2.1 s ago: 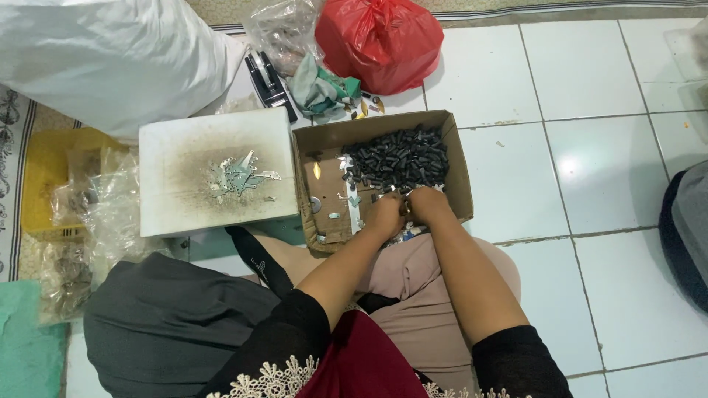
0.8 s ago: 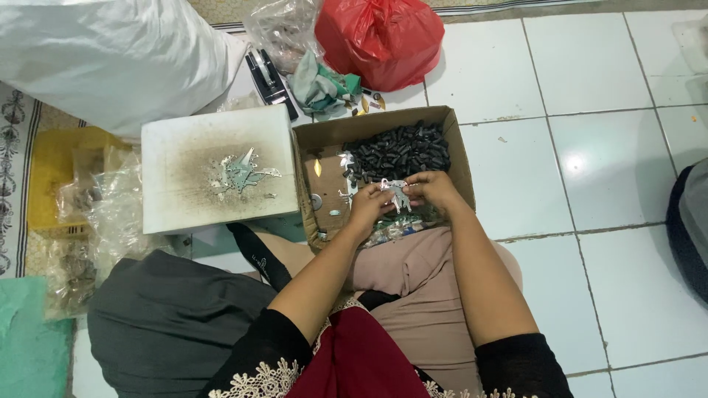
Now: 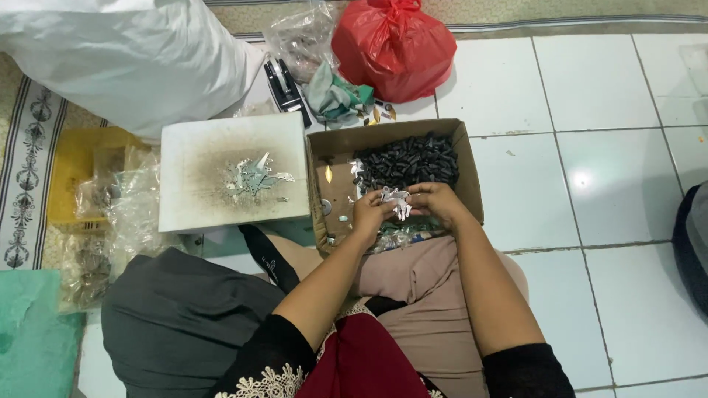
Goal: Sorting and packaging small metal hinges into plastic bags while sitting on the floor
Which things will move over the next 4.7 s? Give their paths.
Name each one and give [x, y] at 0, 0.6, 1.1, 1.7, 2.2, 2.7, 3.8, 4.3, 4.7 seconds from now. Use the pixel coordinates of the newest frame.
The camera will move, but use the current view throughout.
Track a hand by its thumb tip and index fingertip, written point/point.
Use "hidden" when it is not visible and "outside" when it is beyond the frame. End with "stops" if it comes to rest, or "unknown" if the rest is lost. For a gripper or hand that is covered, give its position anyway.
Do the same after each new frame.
bunch of flat silver metal hinges: [397, 201] [384, 197] [278, 179] hidden hidden hidden hidden hidden hidden
left hand: [395, 204]/[387, 191] [384, 197]/[370, 185] [265, 180]/[258, 175] [208, 165]/[211, 158] [397, 221]/[403, 215] [407, 228]/[407, 210] [388, 229]/[387, 228] [396, 225]/[395, 219] [397, 211]/[389, 204]
right hand: [407, 200]/[408, 191] [392, 193]/[396, 187] [279, 174]/[288, 164] [347, 162]/[359, 147] [447, 189]/[449, 177] [428, 215]/[418, 214] [414, 231]/[410, 225] [412, 229]/[412, 225] [412, 207]/[412, 200]

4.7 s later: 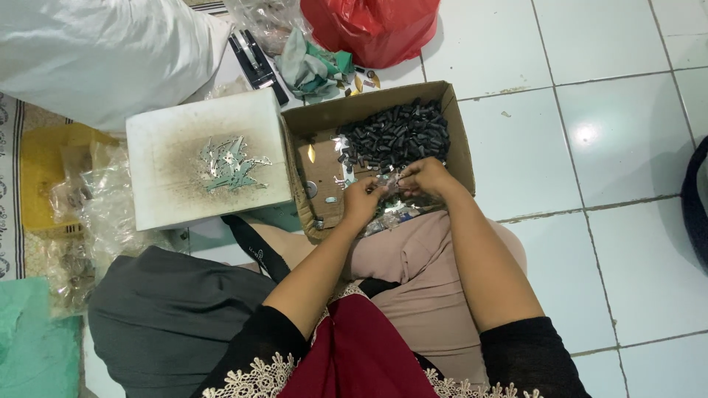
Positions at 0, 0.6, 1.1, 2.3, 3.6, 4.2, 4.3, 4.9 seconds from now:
left hand: [385, 190]/[377, 183] [386, 187]/[379, 178] [381, 178]/[373, 167] [207, 177]/[192, 157] [365, 216]/[365, 204] [367, 208]/[367, 207] [367, 211]/[367, 210] [362, 203]/[365, 205]
right hand: [401, 185]/[401, 177] [397, 196]/[397, 175] [391, 175]/[393, 168] [337, 173]/[333, 158] [400, 220]/[393, 206] [396, 222]/[395, 216] [392, 222]/[395, 215] [390, 209]/[388, 205]

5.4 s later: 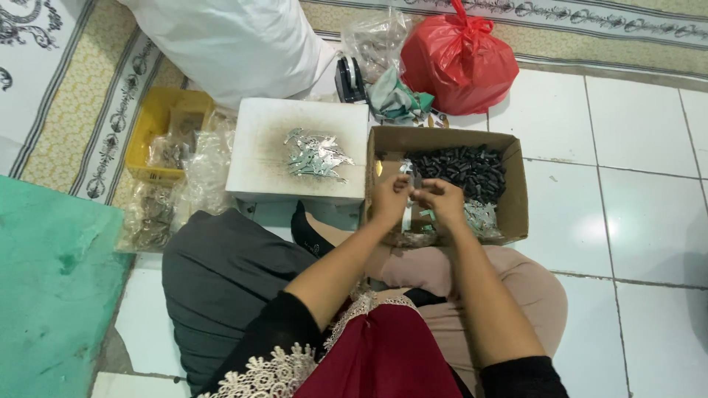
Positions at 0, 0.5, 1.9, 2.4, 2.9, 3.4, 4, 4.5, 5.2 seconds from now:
bunch of flat silver metal hinges: [412, 180] [329, 157] hidden hidden hidden hidden hidden hidden hidden
small clear plastic bag: hidden hidden hidden [221, 165] [279, 149] [278, 135] [299, 136] [297, 157] [298, 161]
left hand: [409, 187]/[407, 179] [327, 167]/[313, 150] [206, 169]/[190, 164] [214, 166]/[210, 164] [275, 150]/[253, 157] [287, 153]/[274, 153] [280, 155]/[272, 148] [293, 165]/[280, 150] [295, 175]/[290, 165]
right hand: [413, 192]/[422, 183] [336, 167]/[341, 155] [430, 148]/[448, 134] [255, 156]/[253, 147] [279, 145]/[285, 134] [287, 165]/[291, 156] [288, 179]/[302, 157] [302, 159]/[306, 128] [308, 158]/[310, 127]

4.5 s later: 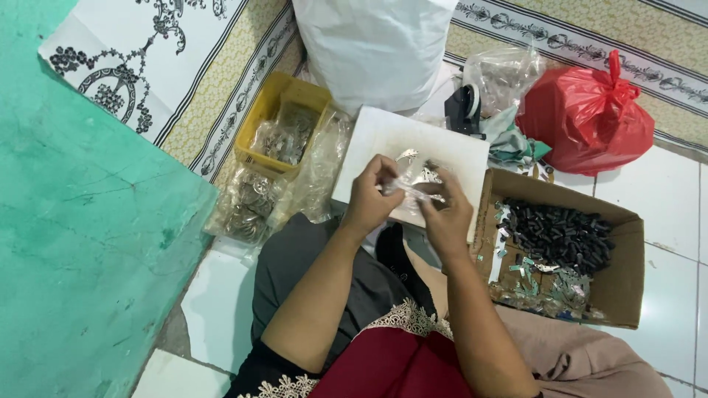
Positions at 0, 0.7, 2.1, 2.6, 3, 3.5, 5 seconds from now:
small clear plastic bag: [410, 188] [405, 190] [397, 188] [396, 184] [398, 183] [398, 183] [391, 187]
few flat metal hinges: hidden hidden hidden hidden [431, 175] [442, 180] [415, 165]
left hand: [401, 194]/[394, 175] [399, 203]/[399, 193] [389, 188]/[390, 180] [390, 182]/[389, 176] [400, 190]/[396, 169] [394, 187]/[392, 165] [389, 176]/[378, 165]
right hand: [417, 192]/[433, 162] [413, 188]/[429, 159] [431, 196]/[437, 178] [439, 194]/[451, 163] [437, 189]/[446, 167] [443, 180]/[448, 171] [421, 191]/[414, 168]

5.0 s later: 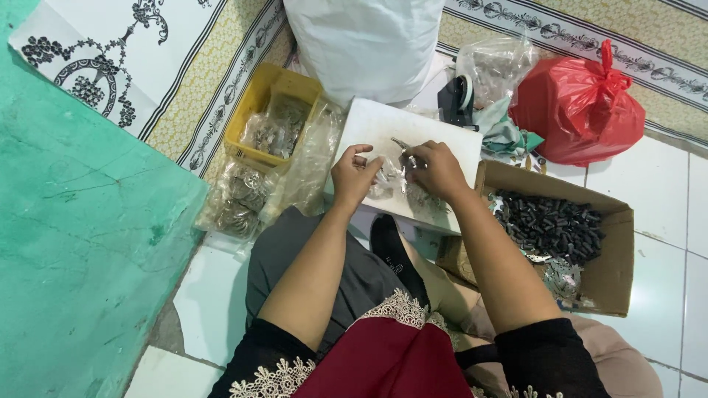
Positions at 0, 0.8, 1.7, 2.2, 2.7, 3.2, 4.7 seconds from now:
small clear plastic bag: [384, 174] [387, 168] [383, 168] [384, 163] [382, 161] [380, 157] [362, 148]
few flat metal hinges: [407, 151] [422, 161] [391, 155] [392, 147] [383, 149] [384, 155] hidden
left hand: [381, 162]/[370, 151] [384, 162]/[378, 138] [388, 162]/[382, 135] [380, 158]/[371, 132] [381, 158]/[372, 131] [376, 157]/[367, 129] [348, 146]/[340, 123]
right hand: [414, 177]/[406, 154] [423, 161]/[425, 149] [392, 158]/[391, 146] [390, 164]/[387, 139] [395, 162]/[382, 141] [410, 154]/[405, 149] [394, 146]/[390, 129]

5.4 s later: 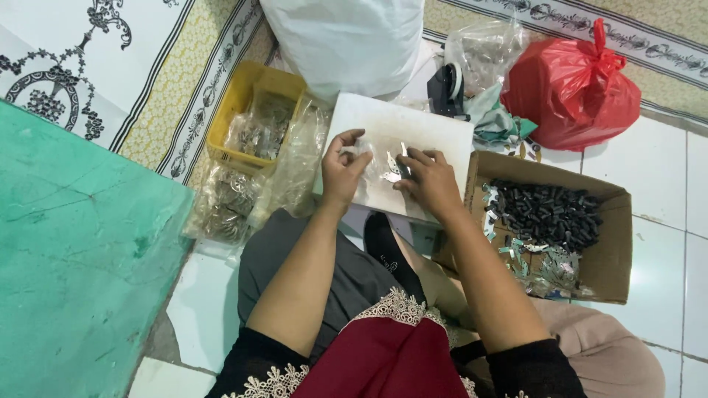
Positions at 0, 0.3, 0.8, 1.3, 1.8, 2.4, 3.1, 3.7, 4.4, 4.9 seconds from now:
few flat metal hinges: hidden hidden [402, 167] [398, 156] [406, 138] [395, 151] [377, 147] [376, 144] [370, 142] [381, 139]
left hand: [372, 156]/[361, 132] [365, 161]/[362, 144] [383, 173]/[384, 150] [354, 164]/[347, 130] [373, 155]/[365, 136] [371, 155]/[364, 131] [376, 158]/[361, 121] [370, 153]/[353, 120] [365, 155]/[350, 119] [365, 156]/[347, 118]
right hand: [399, 186]/[397, 158] [409, 176]/[400, 162] [416, 176]/[414, 162] [419, 164]/[412, 152] [422, 148]/[422, 137] [408, 160]/[408, 150] [387, 157]/[387, 150] [382, 154]/[382, 139] [373, 152]/[370, 138] [378, 147]/[381, 137]

